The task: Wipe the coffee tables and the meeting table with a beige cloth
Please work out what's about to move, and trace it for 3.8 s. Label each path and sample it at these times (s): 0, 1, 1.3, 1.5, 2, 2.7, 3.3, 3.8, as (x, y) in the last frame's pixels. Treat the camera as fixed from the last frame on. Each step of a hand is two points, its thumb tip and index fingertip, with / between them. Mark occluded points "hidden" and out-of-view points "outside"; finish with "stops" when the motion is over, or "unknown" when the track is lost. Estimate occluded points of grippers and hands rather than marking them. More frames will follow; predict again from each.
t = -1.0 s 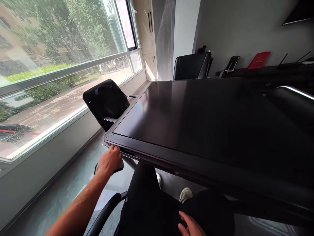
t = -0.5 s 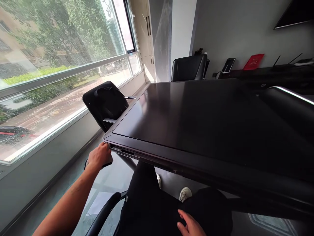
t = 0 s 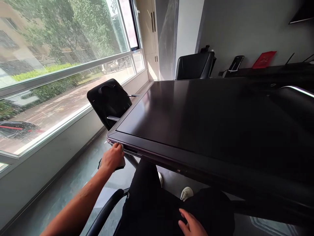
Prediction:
beige cloth: (119, 165) (142, 170) (189, 179) (178, 177) (149, 169) (211, 188) (210, 190) (267, 210)
left hand: (121, 151)/(121, 151) (144, 162)/(145, 159) (189, 184)/(188, 178) (174, 178)/(180, 171) (148, 164)/(149, 155) (203, 193)/(209, 185) (208, 190)/(210, 179) (260, 213)/(261, 204)
right hand: (181, 219)/(177, 210) (181, 221)/(178, 209) (182, 223)/(178, 209) (182, 223)/(178, 210) (182, 223)/(179, 209) (183, 226)/(179, 212) unknown

